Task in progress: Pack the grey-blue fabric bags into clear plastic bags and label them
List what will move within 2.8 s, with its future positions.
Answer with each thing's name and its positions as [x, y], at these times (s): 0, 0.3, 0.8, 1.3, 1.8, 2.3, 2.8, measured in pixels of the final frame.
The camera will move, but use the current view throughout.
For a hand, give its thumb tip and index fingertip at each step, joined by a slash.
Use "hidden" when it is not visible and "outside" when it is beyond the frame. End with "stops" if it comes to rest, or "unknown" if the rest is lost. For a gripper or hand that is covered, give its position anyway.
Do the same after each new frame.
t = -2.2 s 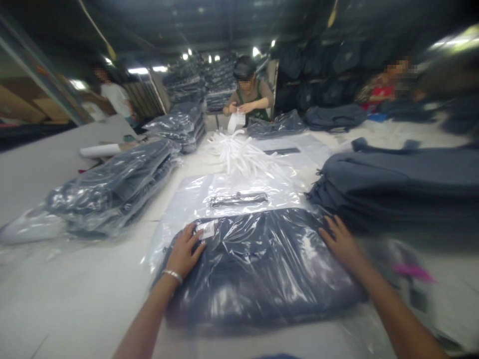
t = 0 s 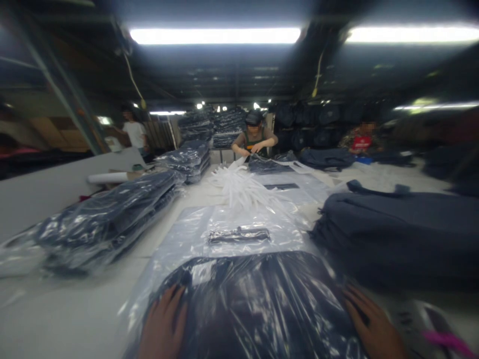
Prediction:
left hand: [185, 309]/[183, 289] [184, 309]/[183, 289] [185, 309]/[184, 290] [185, 310]/[184, 289] [185, 309]/[185, 289] [183, 306]/[184, 289] [211, 293]/[218, 283]
right hand: [347, 303]/[343, 294] [347, 302]/[343, 291] [348, 302]/[345, 289] [348, 302]/[343, 291] [348, 301]/[343, 291] [348, 295]/[345, 286] [313, 285]/[306, 270]

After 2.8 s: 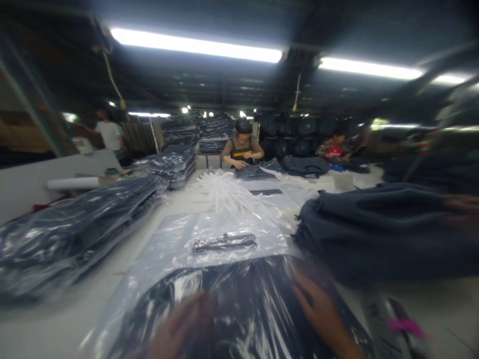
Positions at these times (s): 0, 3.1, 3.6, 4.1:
right hand: [296, 287]/[290, 273] [272, 224]/[271, 221] [270, 217]/[269, 216] [253, 209]/[259, 199]

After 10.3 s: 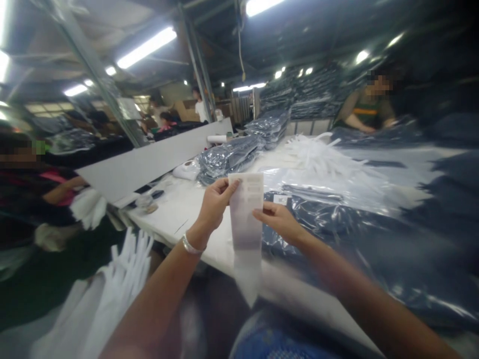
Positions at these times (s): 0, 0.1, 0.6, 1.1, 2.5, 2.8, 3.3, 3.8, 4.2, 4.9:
strip of white barcode labels: [246, 221] [247, 220] [223, 243] [228, 235] [213, 210] [226, 226] [225, 221] [222, 227] stops
left hand: [238, 181]/[241, 182] [235, 186]/[241, 182] [225, 224]/[226, 224] [212, 219]/[235, 223] [210, 171]/[212, 163] [228, 182]/[233, 176] [226, 258]/[231, 246] [224, 286]/[226, 281] [223, 284]/[225, 277] [205, 265]/[202, 260]
right hand: [254, 214]/[249, 203] [254, 208]/[249, 205] [231, 258]/[232, 222] [231, 242]/[227, 229] [240, 271]/[235, 271] [237, 280]/[236, 285] [235, 277]/[231, 271] [231, 270]/[225, 269] [227, 276]/[226, 276] [216, 290]/[218, 274]

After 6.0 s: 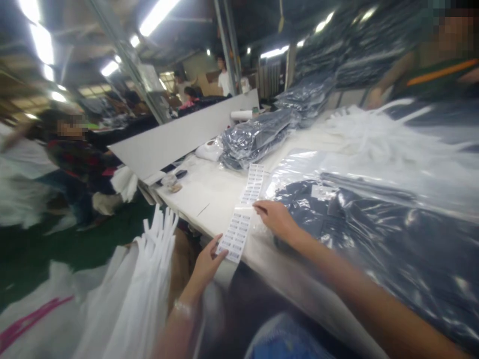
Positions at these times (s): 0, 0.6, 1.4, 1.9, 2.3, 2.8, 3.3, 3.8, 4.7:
strip of white barcode labels: [244, 211] [244, 218] [235, 161] [236, 198] [229, 204] [228, 206] [240, 222] [238, 208] [242, 215]
left hand: [227, 251]/[221, 236] [225, 262]/[222, 246] [231, 196]/[224, 175] [226, 208]/[223, 197] [225, 185]/[224, 180] [242, 183]/[240, 182] [229, 199]/[237, 205] [246, 196]/[242, 184] [239, 231]/[244, 217]
right hand: [257, 211]/[252, 210] [257, 175]/[257, 163] [248, 111]/[245, 110] [259, 179]/[260, 177] [239, 212]/[241, 211] [243, 207]/[247, 209] [244, 238]/[246, 233] [243, 227]/[243, 225] [240, 233]/[241, 232]

